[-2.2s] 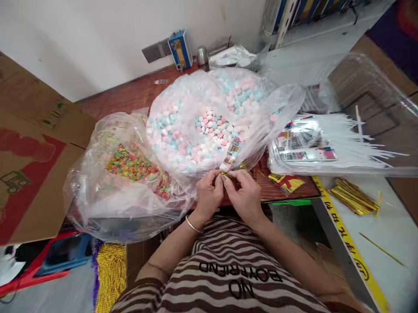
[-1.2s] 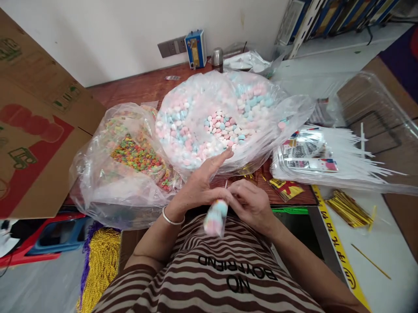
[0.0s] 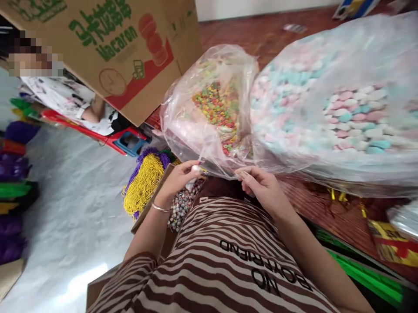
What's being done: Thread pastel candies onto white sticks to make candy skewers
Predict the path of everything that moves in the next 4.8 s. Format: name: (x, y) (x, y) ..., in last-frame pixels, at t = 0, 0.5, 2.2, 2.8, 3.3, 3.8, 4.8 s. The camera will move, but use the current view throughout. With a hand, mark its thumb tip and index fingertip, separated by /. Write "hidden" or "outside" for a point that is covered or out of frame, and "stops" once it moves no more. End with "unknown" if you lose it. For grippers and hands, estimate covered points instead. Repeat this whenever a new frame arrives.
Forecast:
white stick: hidden hidden hidden (306, 129) (326, 127) (351, 144) (342, 155)
left hand: (201, 172)/(202, 163) (230, 198)/(231, 196) (323, 143)/(331, 139) (317, 116)/(308, 121) (339, 120)/(338, 123) (332, 116)/(320, 125) (366, 129)/(359, 101)
right hand: (239, 173)/(237, 177) (259, 188)/(256, 194) unknown

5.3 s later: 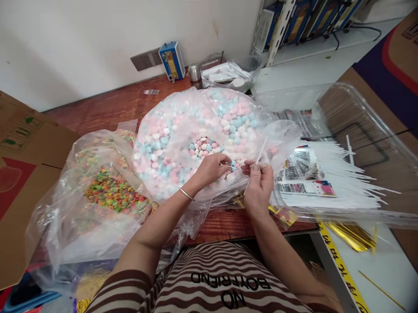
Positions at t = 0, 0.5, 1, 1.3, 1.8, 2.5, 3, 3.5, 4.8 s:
white stick: (259, 156) (246, 158) (249, 160) (239, 169) (222, 187) (218, 203) (168, 225) (149, 216) (146, 207)
blue and white macaron candy: hidden hidden hidden hidden (209, 166) (203, 182) (160, 214) (145, 212) (141, 205)
left hand: (228, 166)/(231, 164) (226, 162)/(226, 155) (232, 162)/(236, 159) (227, 158)/(226, 150) (211, 169)/(208, 161) (206, 185)/(205, 178) (140, 218)/(140, 207) (133, 195)/(136, 195) (137, 196)/(141, 196)
right hand: (255, 164)/(250, 165) (245, 163)/(240, 169) (247, 163)/(242, 167) (240, 179)/(236, 167) (227, 198)/(218, 185) (215, 203)/(207, 192) (161, 224)/(168, 229) (147, 218)/(153, 223) (143, 208)/(148, 213)

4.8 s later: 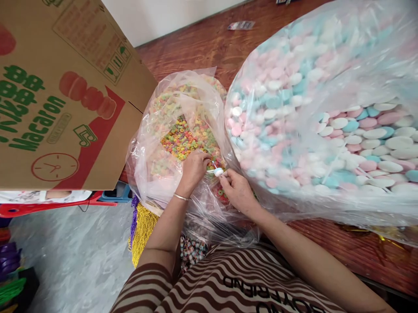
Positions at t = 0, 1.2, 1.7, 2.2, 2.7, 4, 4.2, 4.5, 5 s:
white stick: (223, 177) (298, 211) outside outside outside (411, 213) (417, 215) outside outside
blue and white macaron candy: (218, 172) (291, 197) outside outside outside (408, 202) (416, 204) outside (414, 211)
small orange candy ring: hidden (287, 189) outside outside (417, 189) (406, 190) (413, 190) outside (409, 196)
pink and white macaron candy: hidden hidden hidden hidden hidden hidden (360, 147) (388, 151) (387, 173)
left hand: (208, 159)/(212, 161) (288, 191)/(276, 182) (406, 160)/(409, 157) (345, 141)/(343, 144) (369, 115)/(370, 115) (365, 145)/(366, 149) (355, 151)/(361, 148) (394, 159)/(388, 149) (417, 190)/(382, 164)
right hand: (220, 177)/(224, 183) (305, 223)/(287, 214) outside/(415, 231) outside/(404, 228) outside/(400, 225) outside/(389, 224) outside/(395, 227) outside/(410, 228) outside/(400, 240)

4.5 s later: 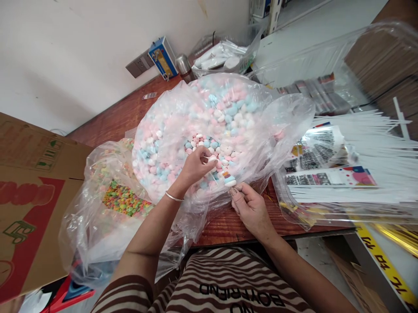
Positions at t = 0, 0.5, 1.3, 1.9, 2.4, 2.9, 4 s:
white stick: (233, 188) (221, 198) (212, 206) (212, 204) (213, 203) (212, 201) (155, 219)
blue and white macaron candy: (230, 182) (216, 192) (208, 199) (208, 198) (209, 197) (208, 195) (151, 217)
small orange candy ring: (227, 175) (212, 185) (203, 192) (204, 191) (205, 190) (204, 189) (148, 213)
pink and white macaron candy: (212, 159) (198, 177) (195, 179) (195, 178) (199, 181) (201, 183) (144, 211)
left hand: (216, 162)/(213, 158) (203, 183)/(202, 171) (200, 184)/(198, 175) (197, 181)/(198, 173) (202, 185)/(202, 176) (203, 188)/(206, 179) (134, 192)/(139, 191)
right hand: (230, 190)/(231, 199) (218, 201)/(221, 210) (208, 206)/(215, 216) (208, 206)/(215, 214) (209, 204)/(215, 213) (208, 201)/(214, 209) (152, 221)/(162, 229)

